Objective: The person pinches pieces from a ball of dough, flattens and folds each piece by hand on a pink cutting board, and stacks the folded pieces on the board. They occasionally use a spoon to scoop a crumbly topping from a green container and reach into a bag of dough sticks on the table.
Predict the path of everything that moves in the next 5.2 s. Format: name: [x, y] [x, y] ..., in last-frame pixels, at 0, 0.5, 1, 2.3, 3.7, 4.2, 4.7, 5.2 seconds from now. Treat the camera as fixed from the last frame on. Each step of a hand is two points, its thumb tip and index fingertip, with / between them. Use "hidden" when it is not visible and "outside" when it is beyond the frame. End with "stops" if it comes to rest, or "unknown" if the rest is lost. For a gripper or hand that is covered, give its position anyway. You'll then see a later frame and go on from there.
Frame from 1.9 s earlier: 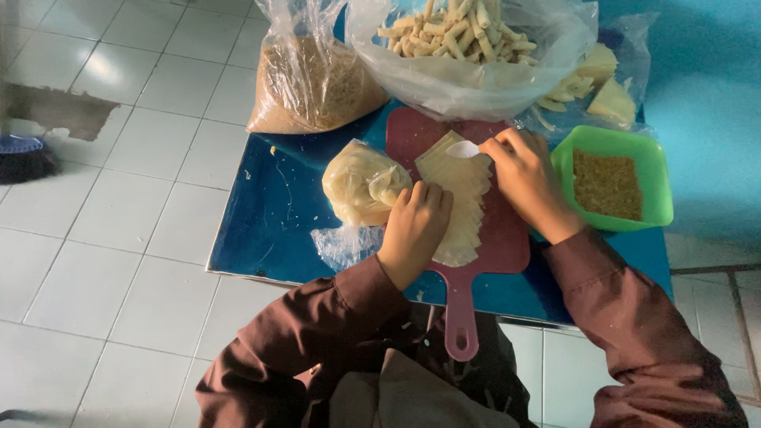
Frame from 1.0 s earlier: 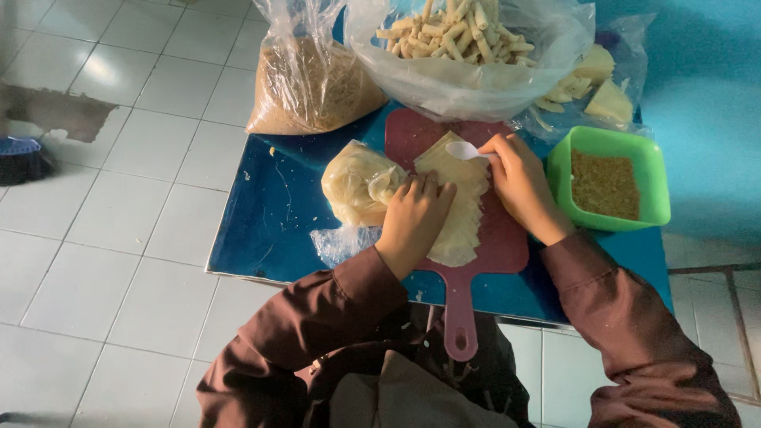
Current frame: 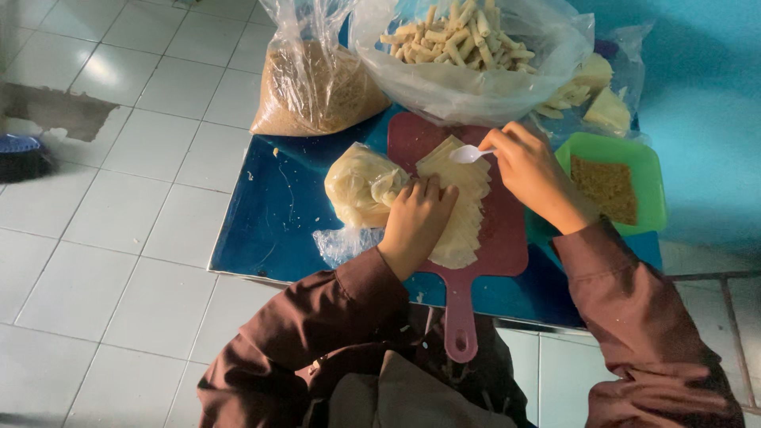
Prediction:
small white plastic spoon: [476, 153] [469, 146] [484, 135] [471, 171] [473, 149] [474, 161] [484, 153] [466, 164]
left hand: [441, 206]/[445, 192] [439, 206]/[443, 193] [439, 207]/[444, 192] [435, 246]/[442, 236] [379, 207]/[379, 183] [424, 177]/[423, 174] [447, 150]/[442, 141] [441, 155]/[439, 151]
right hand: [497, 150]/[486, 145] [492, 144]/[480, 141] [502, 143]/[493, 132] [498, 175]/[480, 168] [494, 156]/[482, 146] [501, 179]/[486, 162] [503, 172]/[493, 152] [479, 187]/[471, 165]

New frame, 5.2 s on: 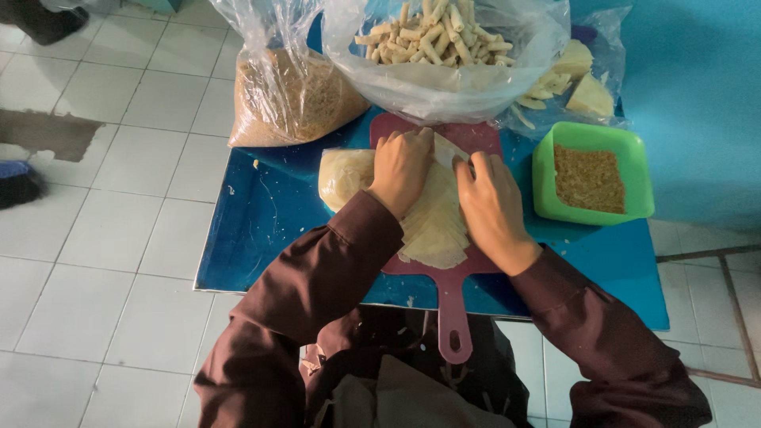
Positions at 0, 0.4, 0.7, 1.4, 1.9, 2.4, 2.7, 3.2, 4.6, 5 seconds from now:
small white plastic spoon: [454, 159] [453, 151] [454, 142] [457, 140] [460, 137] [460, 139] [464, 139] [462, 142] [512, 137] [514, 162]
small plastic bag of pale dough: [356, 180] [365, 183] [353, 182] [355, 184] [355, 183] [355, 184] [356, 184] [356, 184] [333, 184] [313, 185]
left hand: [429, 152]/[427, 148] [368, 155]/[358, 134] [413, 187]/[419, 173] [409, 192]/[410, 184] [410, 195]/[413, 187] [407, 197]/[411, 187] [409, 196]/[412, 187] [410, 195]/[412, 184] [380, 210]/[390, 180] [364, 222]/[375, 201]
right hand: [468, 182]/[459, 160] [478, 165]/[458, 151] [482, 157]/[460, 144] [483, 154]/[464, 140] [481, 146]/[469, 134] [481, 142]/[466, 132] [487, 142]/[472, 135] [483, 143]/[471, 137] [530, 155]/[519, 134] [569, 156]/[580, 164]

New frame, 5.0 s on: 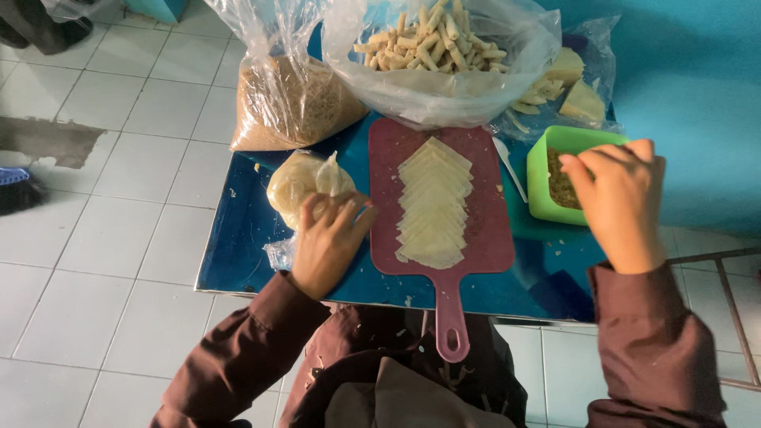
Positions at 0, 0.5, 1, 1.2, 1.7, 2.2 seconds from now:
left hand: [362, 227]/[372, 206] [409, 256]/[400, 245] [406, 259]/[406, 252] [411, 250]/[404, 249] [418, 249]/[407, 234] [419, 248]/[410, 232]
right hand: [563, 161]/[573, 169] [564, 184]/[559, 178] [551, 173]/[553, 169] [454, 240]/[451, 231] [430, 262]/[424, 250] [483, 235]/[479, 224]

